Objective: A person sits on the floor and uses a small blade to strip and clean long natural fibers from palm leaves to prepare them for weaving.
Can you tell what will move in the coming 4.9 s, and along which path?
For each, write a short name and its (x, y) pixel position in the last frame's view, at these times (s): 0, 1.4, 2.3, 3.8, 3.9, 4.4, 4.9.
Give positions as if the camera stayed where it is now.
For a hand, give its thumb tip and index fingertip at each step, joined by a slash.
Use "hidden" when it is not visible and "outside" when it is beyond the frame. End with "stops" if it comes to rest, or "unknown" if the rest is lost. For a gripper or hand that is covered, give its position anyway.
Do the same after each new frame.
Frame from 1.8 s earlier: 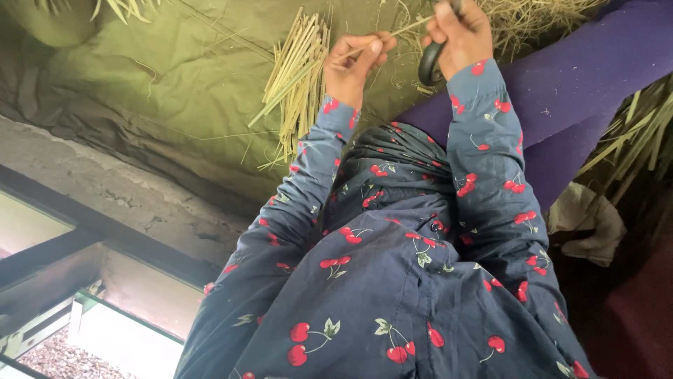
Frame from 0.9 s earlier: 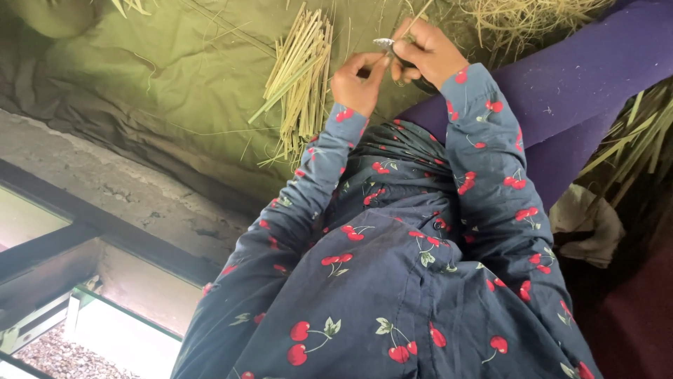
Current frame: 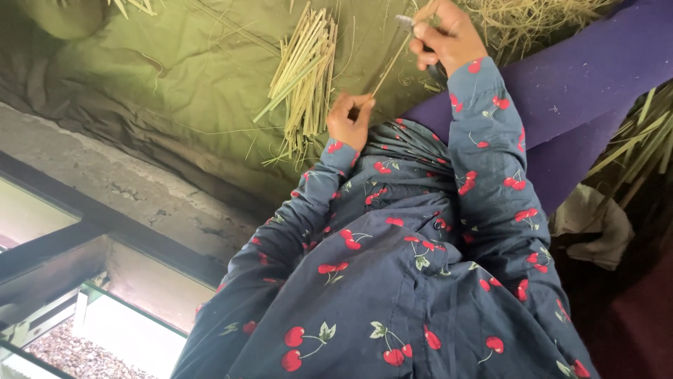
curved knife with black handle: (424, 44) (394, 71) (398, 67) (422, 36) stops
thin palm strip: (396, 57) (386, 68) (386, 77) (380, 104) (375, 100) (378, 103) (377, 88)
left hand: (370, 104)/(370, 100) (381, 77)/(386, 76) (377, 84)/(381, 73) (387, 67)/(396, 78) (384, 69)/(393, 76) (362, 50)/(374, 78) (382, 58)/(384, 59)
right hand: (417, 31)/(419, 24) (392, 68)/(389, 65) (399, 66)/(396, 59) (402, 47)/(406, 23) (402, 47)/(406, 22) (402, 45)/(409, 22) (403, 48)/(409, 14)

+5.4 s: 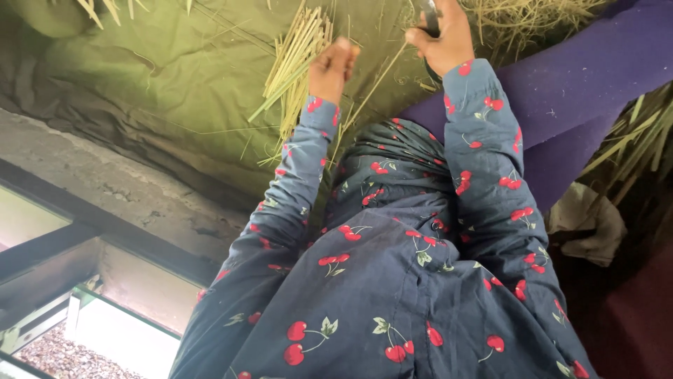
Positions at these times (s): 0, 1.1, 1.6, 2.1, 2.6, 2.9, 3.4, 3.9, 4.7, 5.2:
curved knife with black handle: (432, 27) (452, 20) (432, 25) (431, 22) (419, 24) (402, 23) (382, 42) (388, 38) stops
thin palm strip: (371, 91) (393, 47) (394, 88) (396, 90) (394, 31) (381, 13) (370, 45) (376, 45) stops
left hand: (344, 47)/(355, 52) (362, 64)/(362, 66) (376, 67)/(380, 63) (389, 39)/(391, 38) (392, 36)/(395, 19) (372, 35)/(376, 19) (368, 38)/(374, 54) (376, 45)/(378, 43) stops
right hand: (413, 36)/outside (433, 15)/outside (415, 30)/outside (416, 30)/outside (406, 13)/(411, 8) (400, 32)/(393, 20) (383, 46)/(378, 17) (388, 51)/(384, 22) (389, 52)/(385, 21) (391, 52)/(380, 17)

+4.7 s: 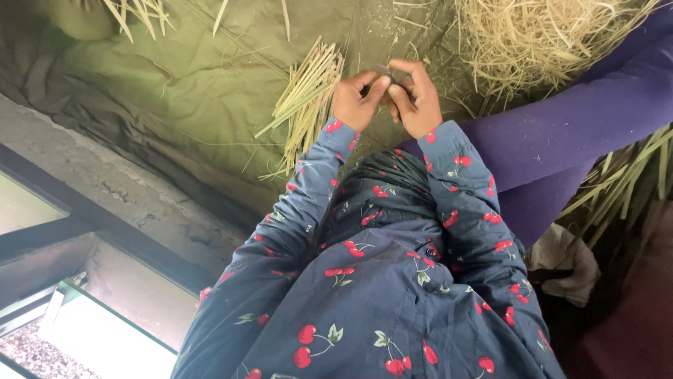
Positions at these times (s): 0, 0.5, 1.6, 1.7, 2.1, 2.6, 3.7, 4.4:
curved knife with black handle: (399, 81) (394, 81) (399, 78) (399, 76) (392, 82) (395, 78) (435, 69) (405, 95)
left hand: (383, 85)/(385, 79) (382, 84)/(385, 80) (386, 83)/(387, 77) (386, 80)/(385, 78) (382, 86)/(386, 82) (386, 83)/(382, 76) (324, 94)/(322, 89) (387, 88)/(387, 85)
right hand: (394, 92)/(392, 65) (395, 92)/(388, 60) (397, 88)/(393, 67) (397, 87)/(393, 65) (394, 93)/(396, 67) (394, 91)/(394, 70) (435, 62)/(429, 72) (398, 77)/(397, 81)

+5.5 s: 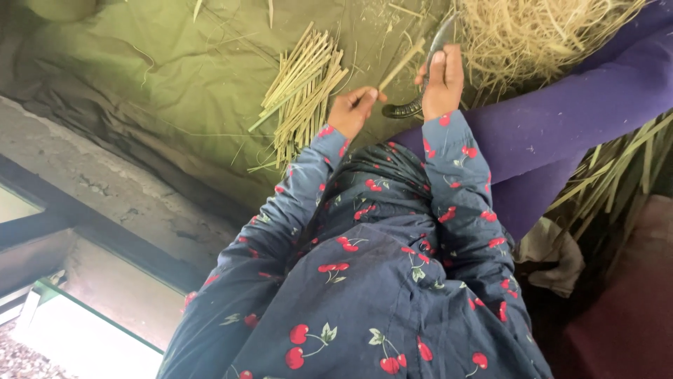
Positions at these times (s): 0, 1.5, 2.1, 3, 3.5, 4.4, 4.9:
curved knife with black handle: (429, 68) (442, 81) (434, 83) (419, 90) (422, 83) (444, 72) (417, 80)
pale palm strip: (395, 72) (420, 87) (427, 80) (439, 57) (452, 67) (357, 24) (413, 35)
pale palm strip: hidden hidden hidden hidden (342, 35) (323, 19) (365, 37)
left hand: (374, 95)/(382, 100) (391, 113)/(395, 109) (403, 108)/(404, 110) (396, 96)/(400, 108) (360, 103)/(366, 89) (331, 53)/(328, 51) (376, 67)/(373, 71)
right hand: (437, 56)/(435, 50) (434, 71)/(437, 78) (421, 76)/(423, 76) (426, 69)/(404, 89) (430, 62)/(411, 79) (455, 62)/(451, 63) (416, 65)/(416, 65)

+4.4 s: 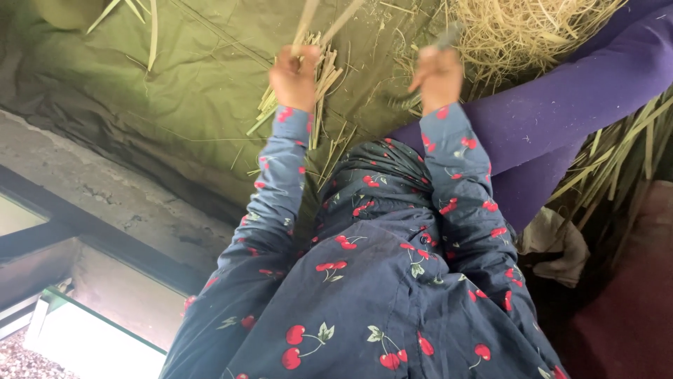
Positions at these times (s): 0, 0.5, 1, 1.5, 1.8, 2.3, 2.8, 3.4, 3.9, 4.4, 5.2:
curved knife with black handle: (433, 63) (404, 73) (390, 86) (389, 81) (415, 66) (383, 85) (386, 82) (448, 50) (403, 84) (406, 82) (391, 92)
pale palm strip: (341, 21) (397, 28) (417, 37) (417, 39) (395, 66) (395, 42) (408, 44) (398, 76) (389, 34) (410, 31) (425, 42)
pale palm strip: (306, 19) (349, 34) (360, 38) (348, 50) (327, 72) (331, 54) (331, 55) (326, 91) (318, 40) (330, 40) (335, 45)
left hand: (317, 52)/(314, 50) (363, 63)/(360, 68) (370, 75)/(368, 75) (364, 91)/(363, 91) (350, 104)/(348, 103) (363, 89)/(366, 95) (370, 91)/(372, 92) (361, 119)/(362, 122) (361, 72)/(361, 81) (373, 79)/(382, 78) (374, 96)/(375, 101)
right hand: (444, 52)/(440, 54) (403, 58)/(402, 59) (383, 76)/(377, 61) (384, 80)/(385, 68) (408, 59)/(414, 49) (387, 83)/(381, 70) (390, 83)/(388, 74) (469, 28)/(461, 21) (405, 63)/(417, 44) (409, 84)/(406, 70) (392, 92)/(391, 82)

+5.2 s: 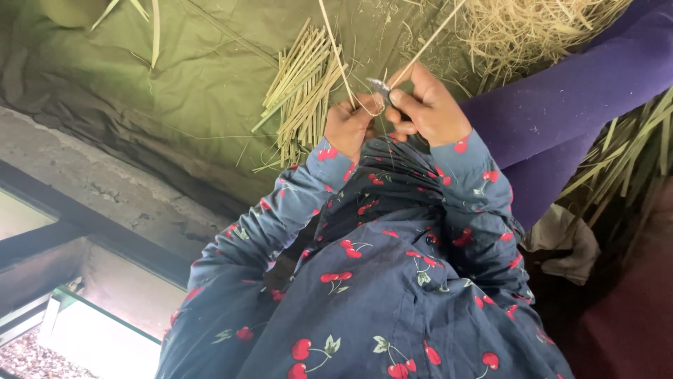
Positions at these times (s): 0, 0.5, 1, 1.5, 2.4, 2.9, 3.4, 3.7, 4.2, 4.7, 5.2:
curved knife with black handle: (392, 98) (455, 27) (428, 53) (419, 59) (399, 70) (401, 76) (423, 59) (440, 49) (392, 90) (425, 54) (381, 89)
pale palm strip: (426, 46) (411, 55) (421, 23) (426, 36) (409, 33) (419, 39) (402, 82) (393, 70) (408, 46) (394, 86) (396, 51)
pale palm strip: (335, 51) (333, 51) (360, 34) (361, 43) (359, 39) (358, 47) (349, 80) (336, 92) (346, 65) (340, 96) (339, 59)
left hand: (375, 101)/(376, 106) (371, 104)/(371, 102) (391, 63)/(396, 71) (395, 79)/(391, 85) (386, 67)/(386, 74) (387, 82)/(389, 87) (378, 114)/(381, 119) (366, 121)/(370, 122) (378, 99)/(380, 100) (365, 127)/(365, 128) (376, 93)/(377, 99)
right hand: (393, 98)/(391, 88) (455, 14)/(455, 11) (428, 50)/(422, 33) (422, 58)/(419, 47) (405, 70)/(403, 64) (407, 75)/(403, 66) (423, 58)/(424, 53) (439, 53)/(441, 35) (398, 89)/(390, 82) (425, 51)/(427, 45) (387, 87)/(382, 82)

